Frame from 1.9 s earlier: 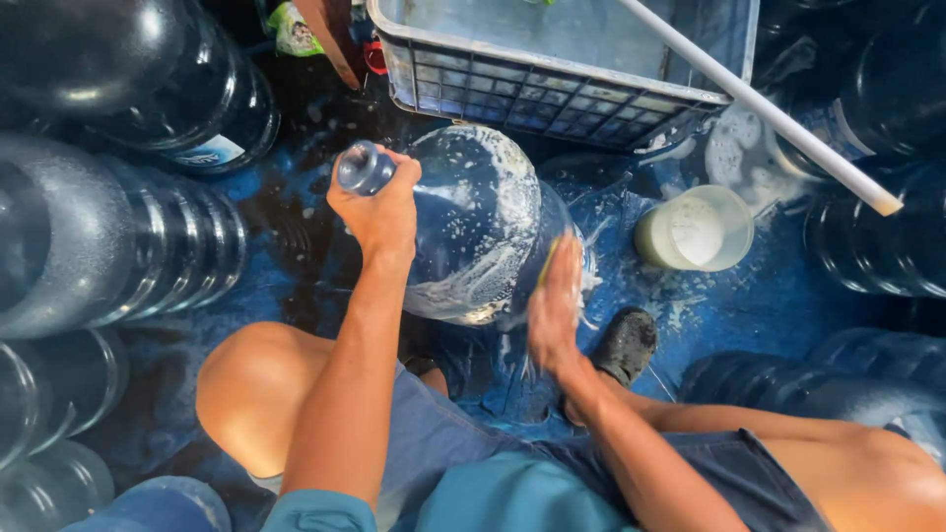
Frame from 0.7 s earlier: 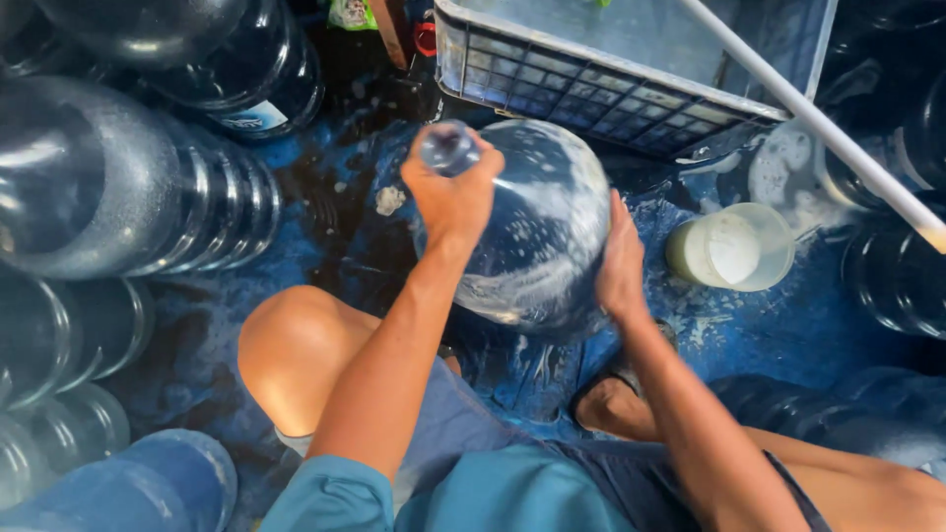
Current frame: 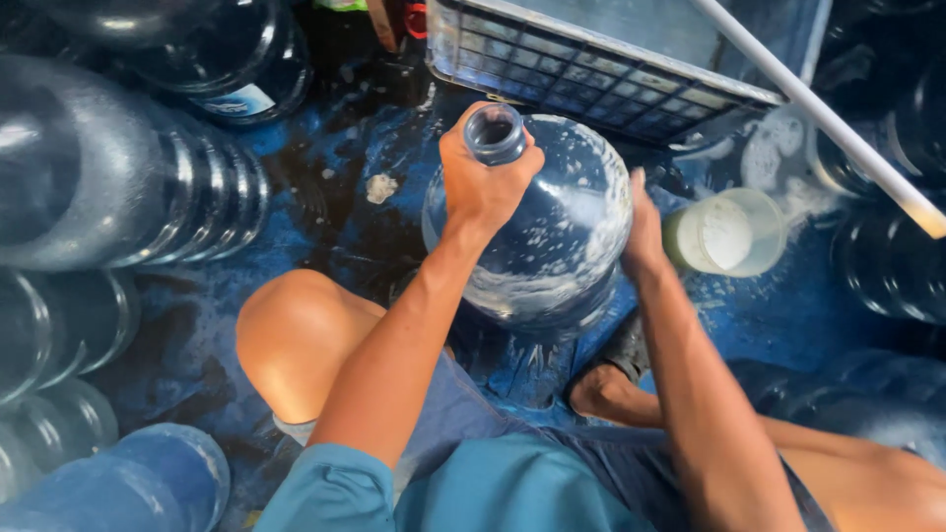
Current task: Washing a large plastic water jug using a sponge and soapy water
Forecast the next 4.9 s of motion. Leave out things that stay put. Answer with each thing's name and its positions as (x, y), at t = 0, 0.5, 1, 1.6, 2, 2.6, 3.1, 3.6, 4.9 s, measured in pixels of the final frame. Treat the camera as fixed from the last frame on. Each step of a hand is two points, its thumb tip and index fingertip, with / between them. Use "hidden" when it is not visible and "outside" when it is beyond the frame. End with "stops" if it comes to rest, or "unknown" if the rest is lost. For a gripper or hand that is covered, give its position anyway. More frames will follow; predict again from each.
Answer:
large soapy blue water jug: (529, 222) (510, 198) (513, 201) (529, 219) (526, 230) (552, 233) (543, 212) (537, 198) (562, 204)
yellow sponge: hidden (612, 230) (554, 271) hidden hidden hidden hidden hidden (736, 219)
left hand: (533, 153)/(530, 143) (454, 124)/(427, 112) (447, 131)/(416, 124) (495, 146)/(453, 116) (492, 166)/(469, 145) (522, 208)/(495, 172) (483, 175)/(449, 141) (471, 159)/(437, 139) (490, 174)/(456, 138)
right hand: (638, 172)/(612, 181) (558, 265)/(593, 214) (512, 311)/(539, 259) (588, 258)/(623, 193) (618, 211)/(616, 181) (645, 158)/(594, 147) (634, 259)/(641, 224) (597, 244)/(626, 201) (740, 224)/(745, 217)

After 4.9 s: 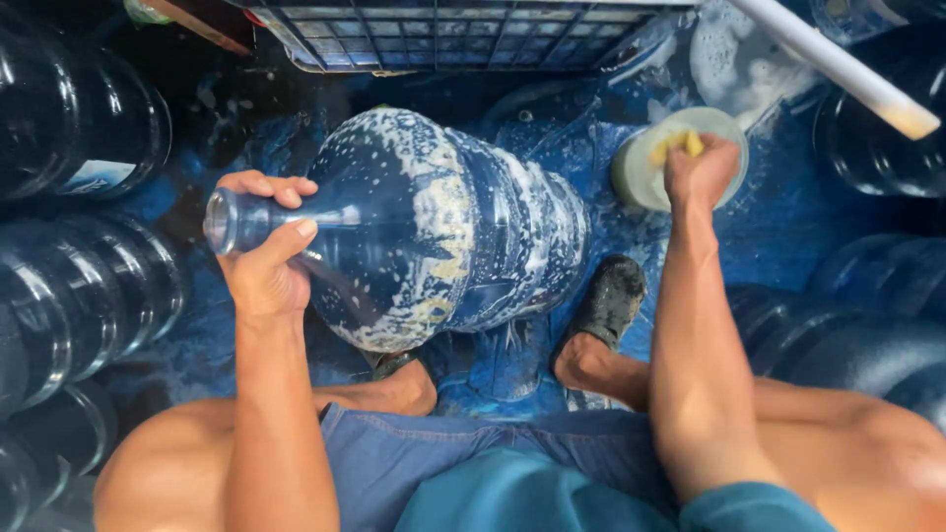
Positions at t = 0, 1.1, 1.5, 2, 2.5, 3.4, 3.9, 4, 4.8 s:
large soapy blue water jug: (426, 229) (425, 257) (430, 254) (421, 280) (431, 293) (406, 250) (422, 275) (414, 277) (403, 266)
yellow sponge: (677, 146) (587, 194) (531, 224) hidden hidden hidden hidden hidden hidden
left hand: (321, 226)/(264, 196) (358, 230)/(299, 210) (345, 239)/(290, 212) (359, 219)/(306, 186) (401, 307)/(374, 271) (309, 246)/(257, 223) (338, 214)/(275, 195) (320, 219)/(264, 208) (276, 212)/(221, 207)
right hand: (683, 150)/(687, 141) (497, 164)/(486, 143) (538, 242)/(527, 196) (497, 180)/(482, 170) (471, 151)/(458, 162) (541, 217)/(531, 182) (461, 171)/(438, 150) (482, 199)/(456, 181) (554, 269)/(545, 242)

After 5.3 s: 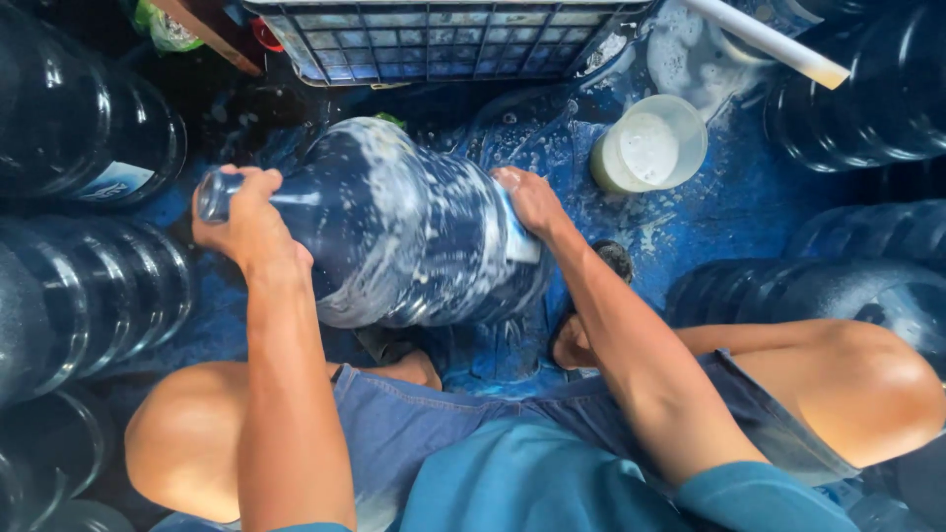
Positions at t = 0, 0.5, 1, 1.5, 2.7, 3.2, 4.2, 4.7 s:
large soapy blue water jug: (402, 226) (394, 215) (415, 224) (418, 221) (412, 202) (428, 225) (397, 206) (404, 229)
yellow sponge: hidden (525, 208) (534, 208) (542, 209) (535, 211) (488, 157) (463, 228) (480, 122)
left hand: (277, 174)/(222, 175) (255, 173)/(213, 181) (346, 221)/(290, 198) (332, 207)/(284, 168) (302, 197)/(264, 166) (321, 221)/(288, 179) (310, 190)/(265, 178) (366, 194)/(308, 157)
right hand: (497, 171)/(481, 174) (521, 214)/(533, 180) (530, 183)/(523, 181) (543, 214)/(536, 195) (522, 241)/(539, 200) (492, 165)/(482, 156) (437, 265)/(458, 227) (480, 130)/(485, 125)

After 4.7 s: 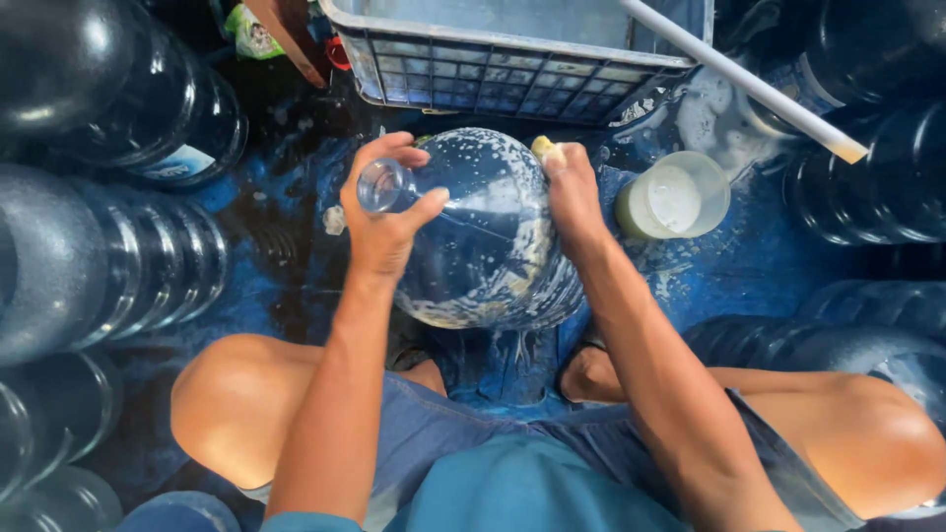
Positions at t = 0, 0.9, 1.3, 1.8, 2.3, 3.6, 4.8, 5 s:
large soapy blue water jug: (476, 229) (464, 211) (482, 238) (475, 229) (477, 191) (448, 215) stops
yellow sponge: (542, 148) (556, 184) (545, 181) (559, 193) hidden hidden (671, 198) (671, 198)
small scrub brush: hidden hidden hidden hidden hidden (602, 159) (491, 255) (533, 227)
left hand: (448, 193)/(403, 154) (401, 190)/(360, 168) (437, 242)/(405, 210) (403, 210)/(367, 180) (409, 172)/(363, 154) (380, 186)/(345, 180) (341, 166)/(310, 171) (332, 170)/(306, 176)
right hand: (543, 154)/(545, 152) (548, 204)/(537, 180) (550, 190)/(536, 172) (550, 206)/(544, 192) (668, 199)/(668, 204) (607, 169)/(611, 168) (492, 279)/(475, 253) (532, 241)/(522, 212)

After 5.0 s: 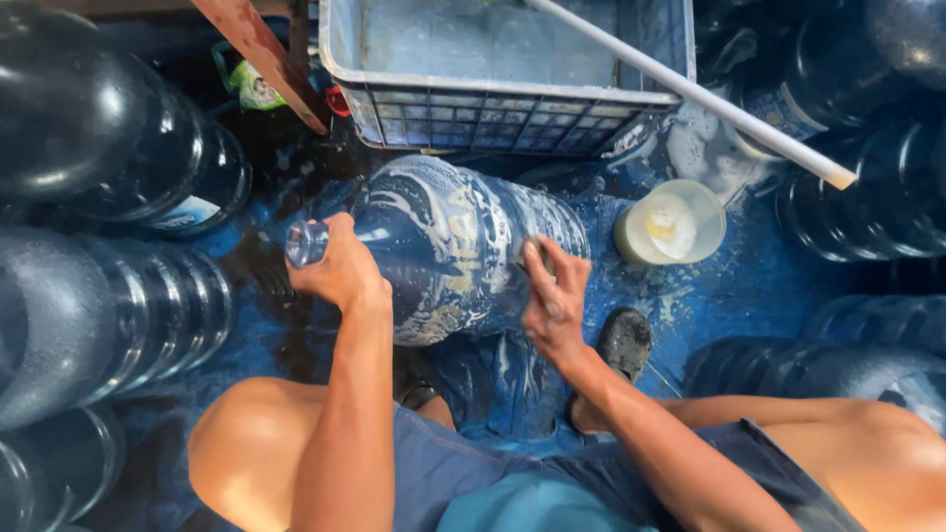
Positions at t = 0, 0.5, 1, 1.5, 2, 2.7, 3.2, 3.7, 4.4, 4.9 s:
large soapy blue water jug: (446, 251) (451, 247) (448, 246) (456, 249) (455, 255) (453, 274) (456, 274) (468, 288) (452, 289) (466, 263)
small scrub brush: (532, 260) (492, 276) (482, 299) (503, 277) (519, 233) (533, 247) (523, 263) (553, 254) (539, 267) (563, 263)
left hand: (337, 215)/(312, 222) (339, 213)/(314, 222) (336, 214)/(311, 220) (352, 214)/(328, 219) (368, 213)/(342, 212) (398, 234)/(368, 223) (400, 232)/(375, 220) (397, 233)/(366, 210) (370, 223)/(339, 222) (410, 278)/(379, 250)
right hand: (532, 273)/(520, 247) (482, 291)/(500, 254) (482, 310)/(496, 265) (500, 290)/(510, 249) (525, 252)/(506, 218) (544, 271)/(529, 230) (531, 287)/(522, 253) (563, 266)/(549, 228) (551, 279)/(534, 243) (567, 275)/(564, 237)

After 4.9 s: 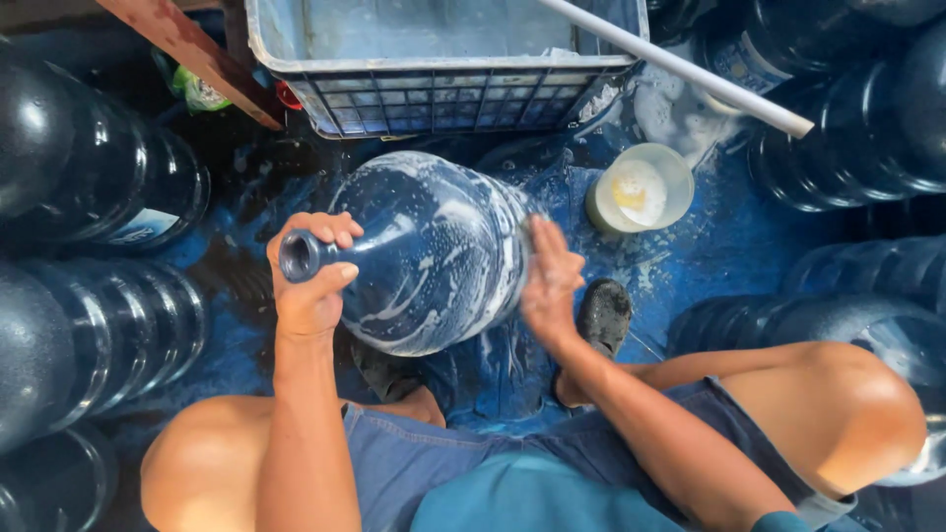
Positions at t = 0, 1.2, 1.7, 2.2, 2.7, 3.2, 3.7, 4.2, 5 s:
large soapy blue water jug: (421, 251) (395, 234) (390, 234) (398, 261) (402, 266) (422, 278) (421, 256) (426, 288) (450, 285)
small scrub brush: (529, 241) (520, 225) (510, 212) (465, 218) (488, 214) (513, 220) (483, 270) (491, 225) (501, 221)
left hand: (362, 273)/(327, 247) (305, 221)/(274, 218) (307, 241)/(268, 232) (334, 267)/(288, 257) (337, 270)/(296, 260) (358, 285)/(319, 267) (340, 250)/(295, 244) (353, 284)/(315, 266) (385, 279)/(349, 254)
right hand: (535, 253)/(528, 214) (528, 245)/(522, 206) (513, 229)/(515, 192) (479, 244)/(458, 209) (501, 228)/(477, 205) (525, 232)/(503, 204) (477, 302)/(484, 251) (503, 243)/(481, 210) (513, 233)/(498, 208)

